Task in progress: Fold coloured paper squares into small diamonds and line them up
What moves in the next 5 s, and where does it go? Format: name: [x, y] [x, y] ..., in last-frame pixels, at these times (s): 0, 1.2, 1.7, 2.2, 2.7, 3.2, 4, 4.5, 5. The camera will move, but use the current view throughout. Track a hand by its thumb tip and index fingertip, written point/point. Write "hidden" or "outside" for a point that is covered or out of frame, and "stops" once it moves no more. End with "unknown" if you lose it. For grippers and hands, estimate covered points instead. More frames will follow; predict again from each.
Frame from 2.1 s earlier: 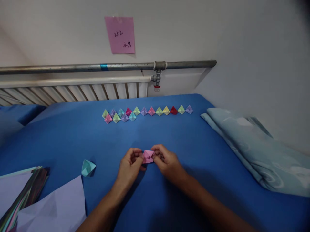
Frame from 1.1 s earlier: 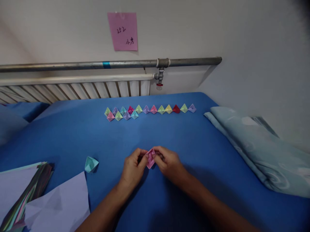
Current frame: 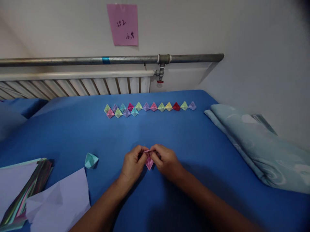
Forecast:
left hand: [147, 152]/[150, 153] [139, 150]/[141, 151] [142, 158]/[148, 158] unknown
right hand: [152, 152]/[150, 156] [157, 151]/[154, 153] [157, 157]/[148, 158] [158, 158]/[148, 159] [153, 162]/[151, 163] [157, 157]/[152, 157] [148, 151]/[149, 153] [154, 152]/[152, 152] [158, 158]/[148, 158]

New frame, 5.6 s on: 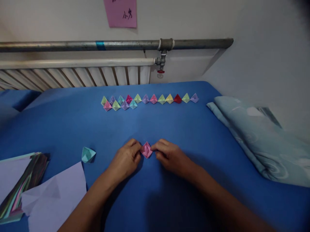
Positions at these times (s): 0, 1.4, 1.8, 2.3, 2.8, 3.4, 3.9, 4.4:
pink origami diamond: [147, 150] [142, 107] stops
left hand: [138, 152]/[145, 153] [133, 146]/[139, 146] [134, 149]/[141, 148] [134, 149]/[142, 148] [135, 149]/[142, 150] [134, 149]/[142, 149] [134, 148]/[142, 150] [135, 148]/[139, 147]
right hand: [158, 153]/[147, 153] [144, 109]/[141, 110] [142, 109]/[141, 106] [143, 108]/[142, 106] [144, 108]/[142, 107] [150, 108]/[147, 110] [150, 109]/[146, 109] [150, 112]/[149, 114]

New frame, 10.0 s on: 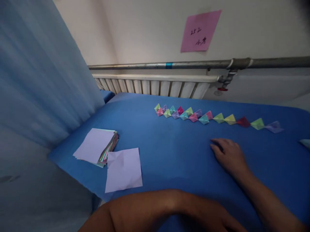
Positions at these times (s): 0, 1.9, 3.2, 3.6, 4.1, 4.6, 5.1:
lilac paper square: [124, 169] [194, 227] [191, 206] [189, 205] [194, 217] [190, 210] [188, 207]
right hand: [211, 143]/[208, 140] outside [219, 223]/[214, 196] [217, 220]/[203, 192] outside/[214, 223] outside outside

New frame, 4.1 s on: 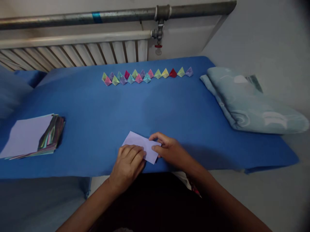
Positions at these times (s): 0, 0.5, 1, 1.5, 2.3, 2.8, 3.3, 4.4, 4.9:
lilac paper square: [141, 146] [139, 143] [139, 142] [139, 143] [139, 142] [150, 153] [150, 155] [151, 151] [150, 146]
left hand: [143, 158]/[146, 153] [142, 154]/[145, 151] [141, 151]/[140, 151] [139, 150]/[138, 150] [146, 156]/[146, 150] [140, 151]/[139, 150] [136, 149]/[136, 145] [146, 162]/[150, 155] [145, 157]/[148, 157]
right hand: [155, 146]/[149, 142] [160, 149]/[155, 149] [158, 146]/[158, 148] [158, 144]/[159, 147] [158, 149]/[158, 151] [153, 153]/[151, 132] [148, 145]/[143, 135] [168, 157]/[161, 154] [166, 153]/[165, 155]

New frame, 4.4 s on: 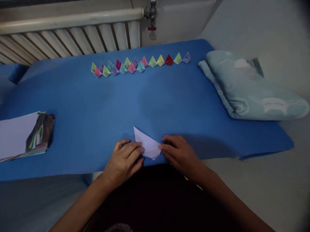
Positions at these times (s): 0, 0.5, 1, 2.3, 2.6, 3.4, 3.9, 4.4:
lilac paper square: [147, 145] [145, 140] [145, 141] [143, 138] [142, 136] [141, 145] [149, 152] [149, 143]
left hand: [142, 157]/[145, 150] [141, 152]/[144, 151] [140, 148]/[142, 149] [139, 140]/[138, 143] [140, 144]/[138, 144] [136, 148]/[136, 152] [140, 155]/[140, 158] [141, 140]/[140, 134]
right hand: [164, 150]/[157, 147] [163, 146]/[161, 148] [162, 143]/[162, 147] [153, 144]/[156, 147] [155, 142]/[155, 143] [154, 145]/[144, 150] [148, 148]/[144, 130] [146, 137]/[149, 134]

